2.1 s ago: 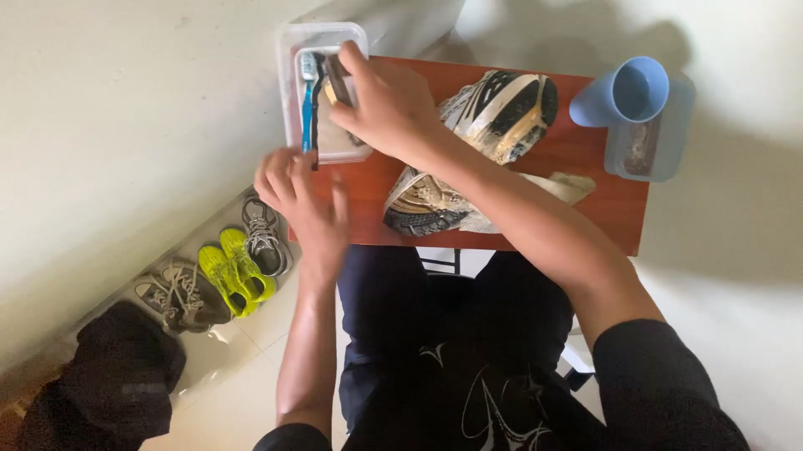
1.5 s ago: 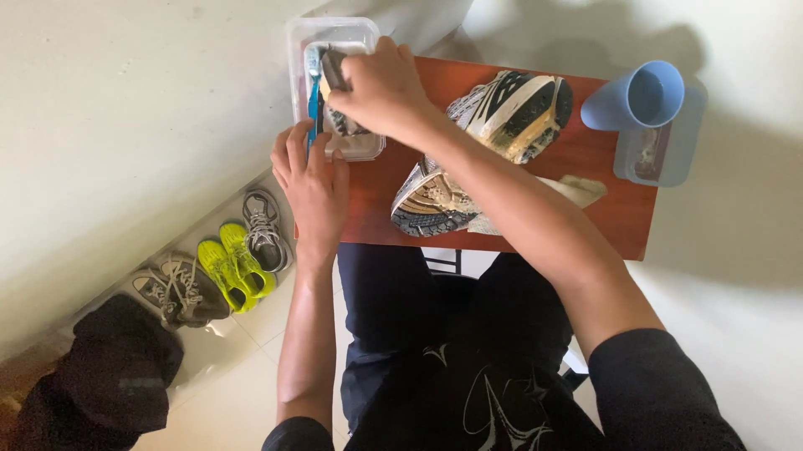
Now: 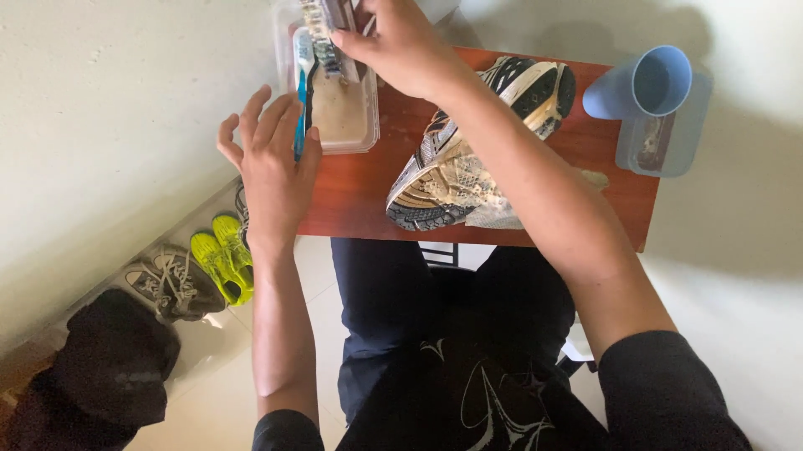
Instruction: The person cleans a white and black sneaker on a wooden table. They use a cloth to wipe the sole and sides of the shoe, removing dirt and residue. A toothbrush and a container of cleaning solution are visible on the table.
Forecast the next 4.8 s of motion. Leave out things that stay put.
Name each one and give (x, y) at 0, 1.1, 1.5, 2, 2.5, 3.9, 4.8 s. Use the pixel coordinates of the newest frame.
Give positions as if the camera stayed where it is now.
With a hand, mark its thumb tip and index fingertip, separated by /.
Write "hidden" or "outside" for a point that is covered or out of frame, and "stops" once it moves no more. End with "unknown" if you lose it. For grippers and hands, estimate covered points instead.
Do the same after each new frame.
brown scrubbing brush: (334, 31) (532, 144) (462, 194) (483, 166) (471, 198) (450, 184) (431, 169)
left hand: (309, 131)/(304, 111) (440, 205)/(422, 171) (444, 200)/(414, 163) (443, 203)/(410, 163) (448, 218)/(409, 162) (445, 218)/(411, 162) (441, 218)/(409, 166)
right hand: (335, 36)/(344, 33) (529, 163)/(558, 121) (465, 213)/(460, 178) (479, 185)/(487, 153) (467, 211)/(477, 186) (448, 196)/(453, 165) (430, 181)/(434, 149)

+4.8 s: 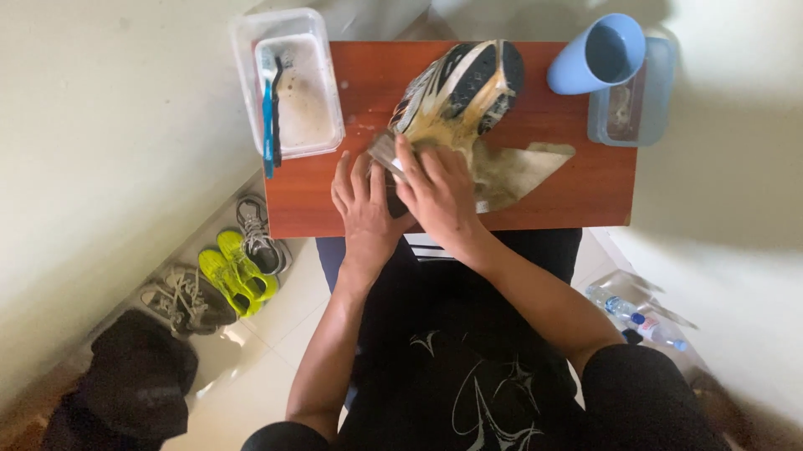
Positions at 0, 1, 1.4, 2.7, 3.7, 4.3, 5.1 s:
brown scrubbing brush: (397, 159) (456, 175) (433, 206) (440, 205) (424, 174) (401, 187) (457, 168)
right hand: (399, 171)/(395, 139) (450, 186)/(462, 154) (432, 215)/(435, 186) (430, 214)/(450, 186) (417, 190)/(424, 157) (397, 202)/(395, 170) (451, 181)/(461, 146)

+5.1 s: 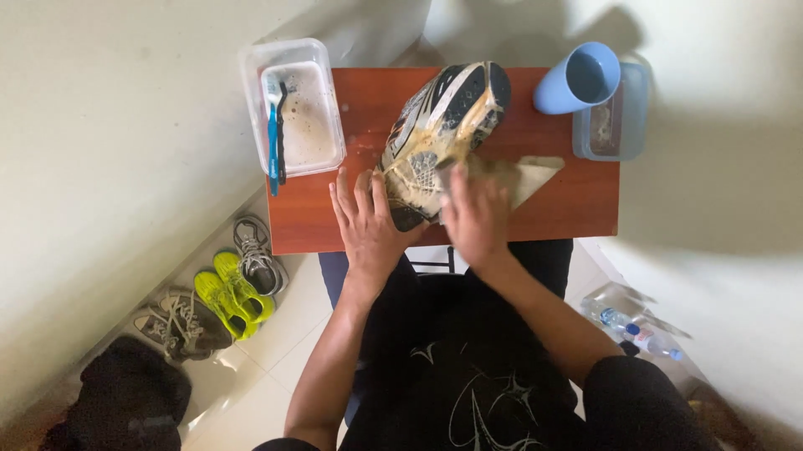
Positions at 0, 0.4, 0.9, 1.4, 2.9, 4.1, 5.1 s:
brown scrubbing brush: (452, 183) (459, 164) (452, 186) (449, 182) (411, 191) (447, 190) (436, 163)
left hand: (426, 222)/(377, 174) (423, 225)/(376, 174) (422, 225)/(376, 172) (421, 227)/(376, 173) (416, 223)/(377, 173) (390, 184)/(381, 172) (388, 184)/(376, 169)
right hand: (446, 195)/(454, 162) (455, 179)/(465, 142) (448, 197)/(454, 163) (443, 196)/(453, 158) (412, 209)/(409, 178) (446, 204)/(450, 171) (441, 182)/(437, 149)

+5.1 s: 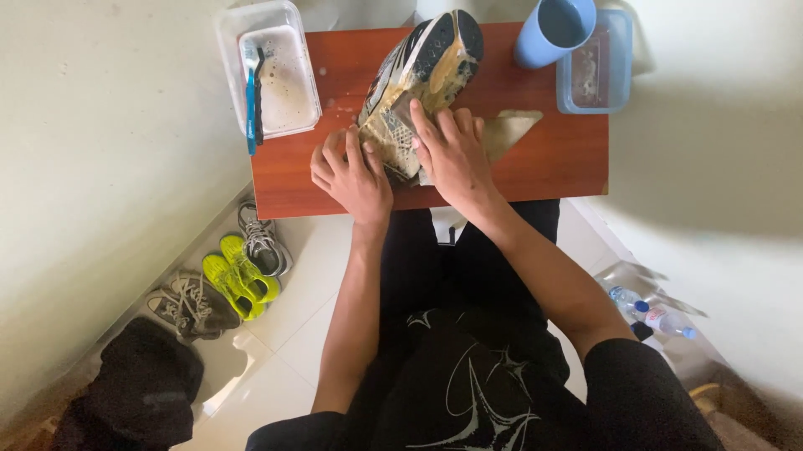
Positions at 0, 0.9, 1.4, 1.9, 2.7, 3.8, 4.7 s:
brown scrubbing brush: (412, 118) (423, 136) (416, 121) (416, 124) (400, 115) (391, 143) (377, 160)
left hand: (365, 142)/(354, 128) (365, 141)/(353, 128) (366, 143)/(353, 128) (367, 143)/(353, 126) (366, 143)/(353, 126) (366, 143)/(355, 126) (380, 166)/(355, 131)
right hand: (418, 139)/(411, 102) (428, 152)/(421, 115) (423, 140)/(415, 103) (418, 141)/(414, 104) (409, 132)/(398, 96) (398, 159)/(391, 124) (389, 175)/(372, 148)

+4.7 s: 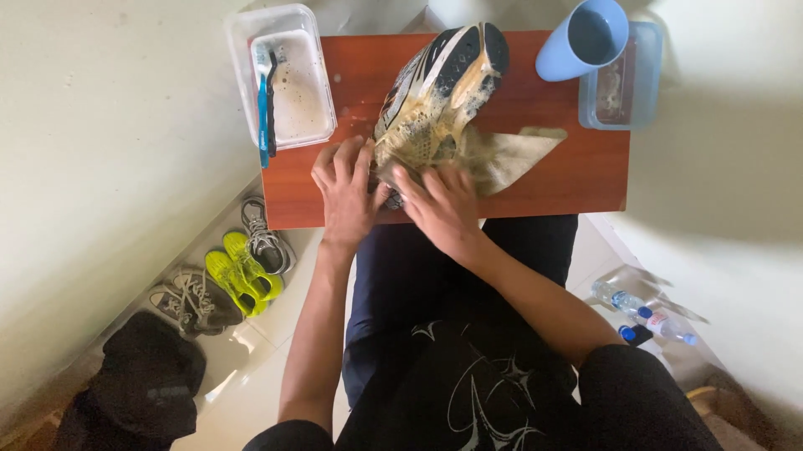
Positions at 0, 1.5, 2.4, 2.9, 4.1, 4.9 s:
brown scrubbing brush: (395, 177) (438, 183) (442, 160) (442, 158) (394, 155) (364, 127)
left hand: (396, 181)/(371, 143) (398, 183)/(371, 145) (395, 180)/(369, 146) (395, 180)/(370, 147) (398, 184)/(371, 146) (363, 178)/(339, 152)
right hand: (406, 190)/(392, 165) (445, 195)/(430, 173) (441, 180)/(446, 148) (446, 173)/(447, 141) (404, 172)/(391, 139) (362, 153)/(379, 97)

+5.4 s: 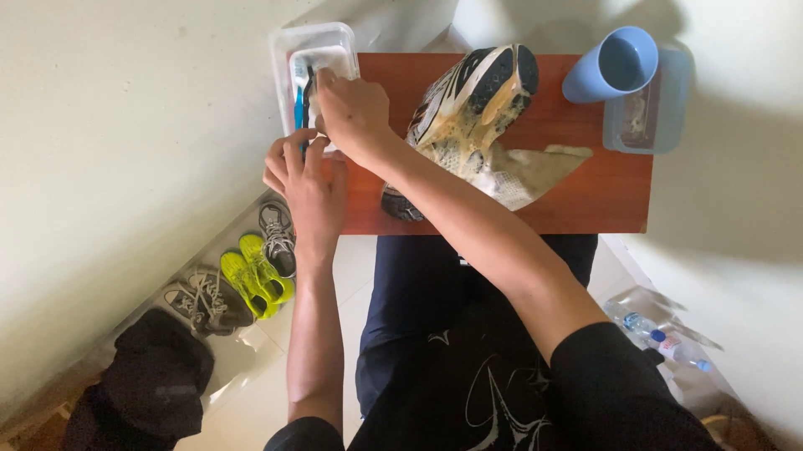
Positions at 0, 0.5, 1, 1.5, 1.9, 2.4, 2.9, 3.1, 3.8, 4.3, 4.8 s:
white and black sneaker: (462, 125) (462, 125) (468, 125) (452, 129) (455, 121) (456, 122) (460, 121) (458, 121) (483, 115) stops
stained white cloth: (527, 174) (527, 174) (504, 192) (494, 190) (499, 195) (526, 183) (535, 178) (545, 170) stops
left hand: (328, 163)/(330, 147) (403, 162)/(400, 149) (487, 190)/(479, 163) (430, 219)/(388, 162) (436, 212)/(394, 160) (438, 212)/(394, 161) (423, 209)/(403, 171) (423, 208)/(403, 171) (531, 176)/(516, 122) (530, 178)/(528, 149) (509, 176)/(509, 122)
right hand: (332, 111)/(332, 96) (419, 121)/(416, 104) (497, 157)/(507, 135) (486, 166)/(486, 149) (486, 182)/(481, 177) (559, 187)/(547, 184) (569, 177)/(589, 181) (581, 180)/(609, 186) (568, 172)/(566, 165) (572, 160)/(561, 138) (575, 159)/(569, 164)

